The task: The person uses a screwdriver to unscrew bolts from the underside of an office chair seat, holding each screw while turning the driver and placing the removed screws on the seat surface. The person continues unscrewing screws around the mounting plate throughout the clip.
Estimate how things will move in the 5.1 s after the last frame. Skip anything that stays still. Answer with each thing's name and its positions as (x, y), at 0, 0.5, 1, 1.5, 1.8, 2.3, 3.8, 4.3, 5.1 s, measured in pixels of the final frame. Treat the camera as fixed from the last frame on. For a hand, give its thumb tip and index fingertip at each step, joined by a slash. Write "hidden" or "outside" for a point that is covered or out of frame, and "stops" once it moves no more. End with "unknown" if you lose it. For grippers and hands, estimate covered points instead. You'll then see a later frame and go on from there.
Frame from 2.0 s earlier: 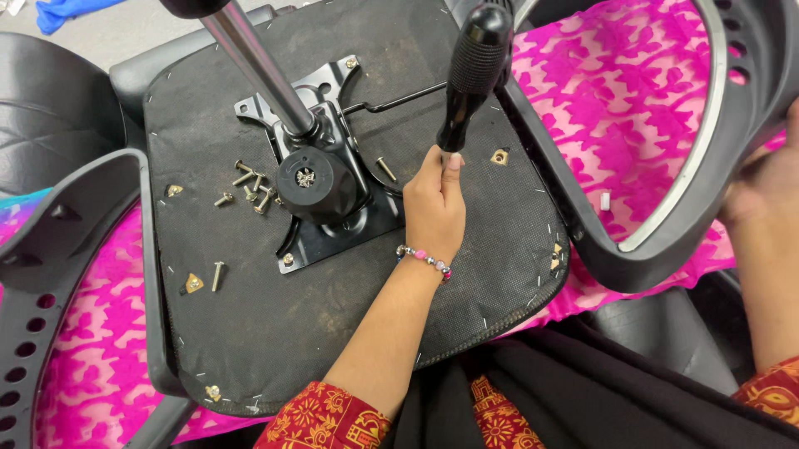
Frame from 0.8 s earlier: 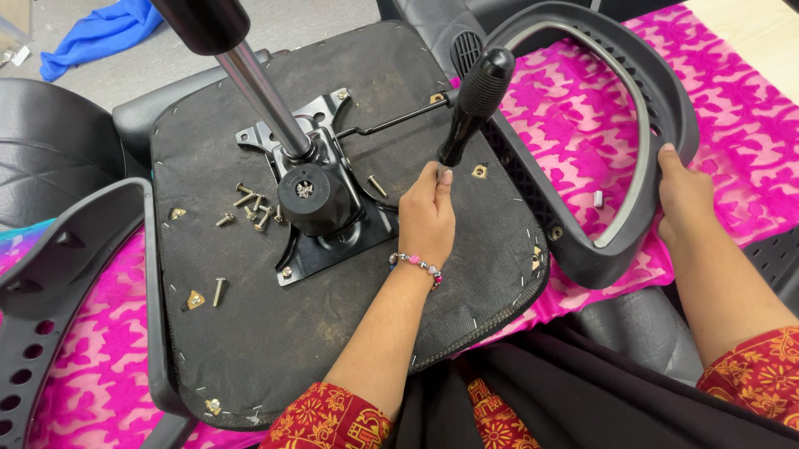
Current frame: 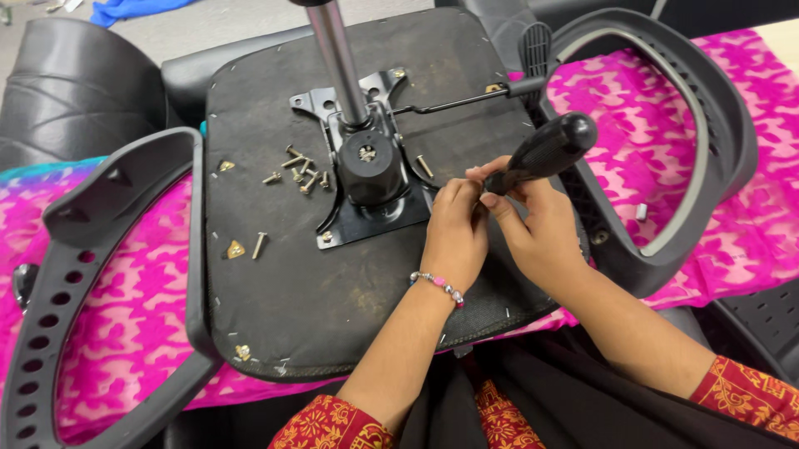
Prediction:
black-handled screwdriver: (518, 168) (506, 195) (536, 202) (679, 166) (713, 191) (741, 194) (754, 177) (770, 175) (714, 176)
silver screw: (260, 244) (327, 240) (406, 235) (500, 229) (549, 241) (578, 247) (592, 243) (591, 252) (592, 250)
left hand: (481, 203)/(484, 186) (292, 251)/(277, 230) (259, 233)/(253, 232) (509, 232)/(495, 224) (558, 247)/(552, 233) (582, 253)/(585, 239) (586, 248)/(593, 238) (592, 258)/(593, 244) (595, 259)/(591, 247)
right hand: (490, 190)/(488, 167) (458, 213)/(464, 189) (489, 211)/(494, 189) (625, 179)/(634, 164) (629, 206)/(679, 182) (657, 211)/(703, 183) (671, 198)/(714, 175) (680, 198)/(727, 173) (641, 217)/(676, 182)

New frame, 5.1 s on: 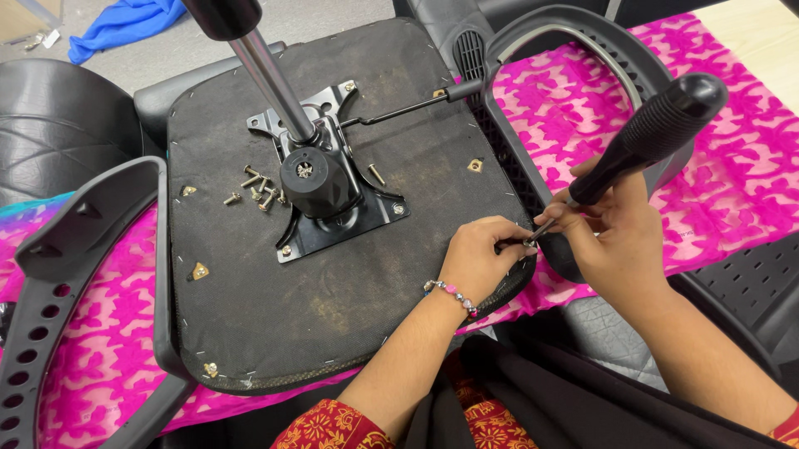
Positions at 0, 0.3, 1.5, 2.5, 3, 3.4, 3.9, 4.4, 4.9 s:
black-handled screwdriver: (614, 163) (587, 162) (582, 156) (555, 170) (609, 185) (598, 155) (448, 245) (435, 240) (440, 237)
left hand: (532, 252)/(528, 240) (532, 247)/(532, 234) (534, 252)/(542, 239) (547, 250)/(535, 240) (539, 248)/(544, 227) (548, 262)/(542, 234) (528, 251)/(529, 229) (532, 247)/(532, 230) (536, 246)/(540, 236)
right hand: (558, 208)/(582, 172) (554, 200)/(574, 172) (560, 176)/(563, 173) (558, 186)/(531, 173) (556, 187)/(571, 184) (556, 176)/(546, 168) (452, 258)/(445, 237) (445, 249)/(438, 225) (502, 205)/(499, 192)

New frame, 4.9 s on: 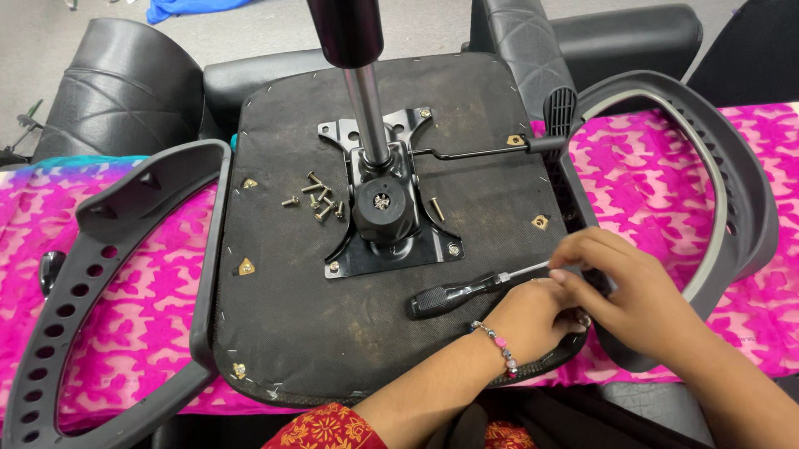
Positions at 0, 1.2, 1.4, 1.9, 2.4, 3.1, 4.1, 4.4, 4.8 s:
silver screw: (583, 321) (570, 324) (566, 316) (580, 317) (562, 310) (564, 307) hidden hidden (566, 313)
left hand: (578, 322)/(584, 312) (570, 338)/(574, 305) (569, 340)/(572, 306) (570, 342)/(571, 312) (569, 339)/(571, 308) (565, 337)/(570, 298) (554, 328)/(574, 292) (557, 331)/(575, 298) (564, 331)/(572, 310)
right hand: (559, 280)/(559, 265) (566, 340)/(575, 322) (583, 345)/(572, 323) (570, 335)/(577, 317) (562, 331)/(575, 322) (562, 326)/(584, 330) (565, 332)/(592, 340) (584, 339)/(576, 320) (577, 333)/(594, 339)

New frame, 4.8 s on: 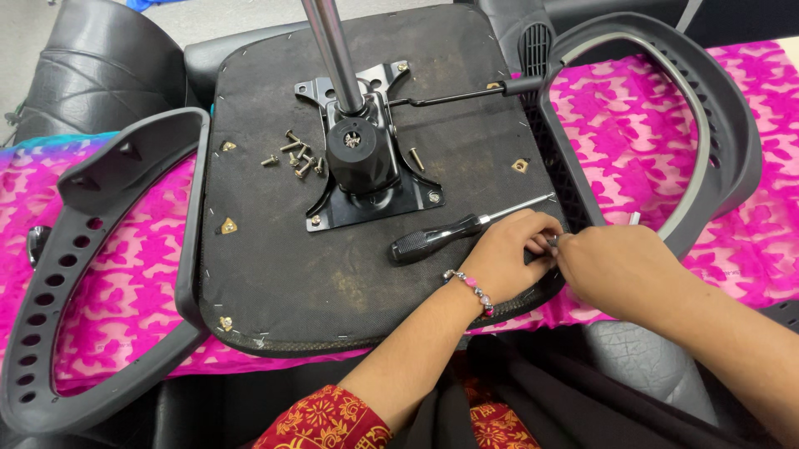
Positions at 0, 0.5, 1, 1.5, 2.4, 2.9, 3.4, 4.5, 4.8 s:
black-handled screwdriver: (464, 226) (464, 226) (464, 226) (464, 226) (464, 226) (464, 226) (464, 226) (460, 202) (550, 114)
silver screw: (553, 242) (565, 255) (562, 249) (559, 244) (562, 246) (564, 247) (566, 253) hidden hidden
left hand: (552, 260)/(559, 237) (564, 269)/(560, 251) (561, 260)/(563, 246) (556, 257)/(558, 247) (561, 272)/(561, 243) (561, 266)/(560, 243) (562, 266)/(562, 242) (567, 268)/(572, 246) (572, 256)/(568, 248)
right hand: (565, 260)/(583, 265) (512, 193)/(507, 171) (509, 201)/(499, 184) (575, 273)/(560, 252) (554, 250)/(584, 265) (571, 259)/(574, 251) (536, 202)/(530, 181) (512, 188)/(511, 188) (565, 173)/(545, 171)

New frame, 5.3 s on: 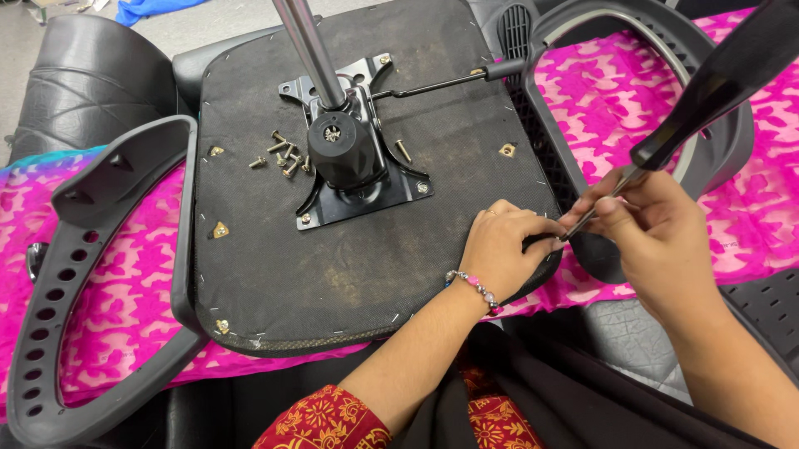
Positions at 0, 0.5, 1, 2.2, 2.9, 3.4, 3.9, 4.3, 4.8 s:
black-handled screwdriver: (668, 135) (632, 168) (618, 168) (595, 155) (619, 175) (625, 181) (623, 193) (613, 170) (611, 160)
right hand: (604, 199)/(598, 188) (582, 217)/(573, 210) (567, 218)/(582, 204) (563, 210)/(559, 201) (562, 217)/(583, 209) (578, 224)/(568, 215) (557, 221)/(564, 204) (573, 218)/(566, 206) (570, 212)/(561, 204)

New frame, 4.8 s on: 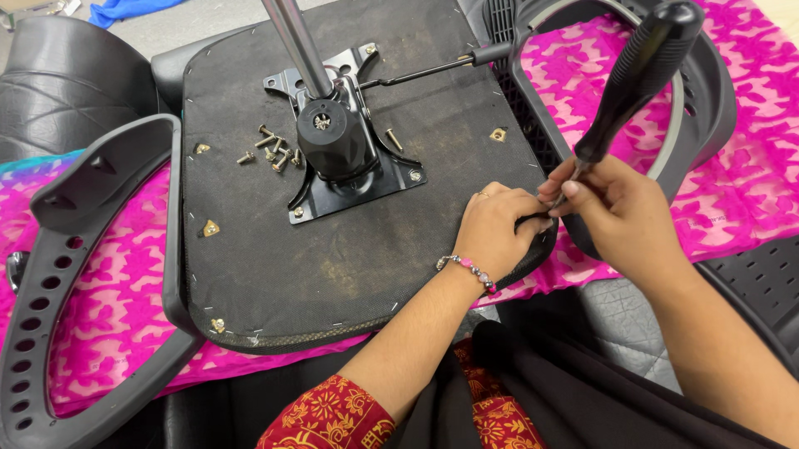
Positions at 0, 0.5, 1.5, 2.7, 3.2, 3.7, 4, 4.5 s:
black-handled screwdriver: (603, 130) (602, 148) (600, 140) (602, 132) (602, 144) (603, 153) (596, 150) (590, 133)
right hand: (565, 185)/(556, 178) (553, 195)/(562, 181) (562, 190)/(562, 177) (560, 190)/(553, 177) (550, 197)/(553, 186) (551, 199)/(560, 185) (561, 194)/(548, 186) (559, 191)/(554, 176)

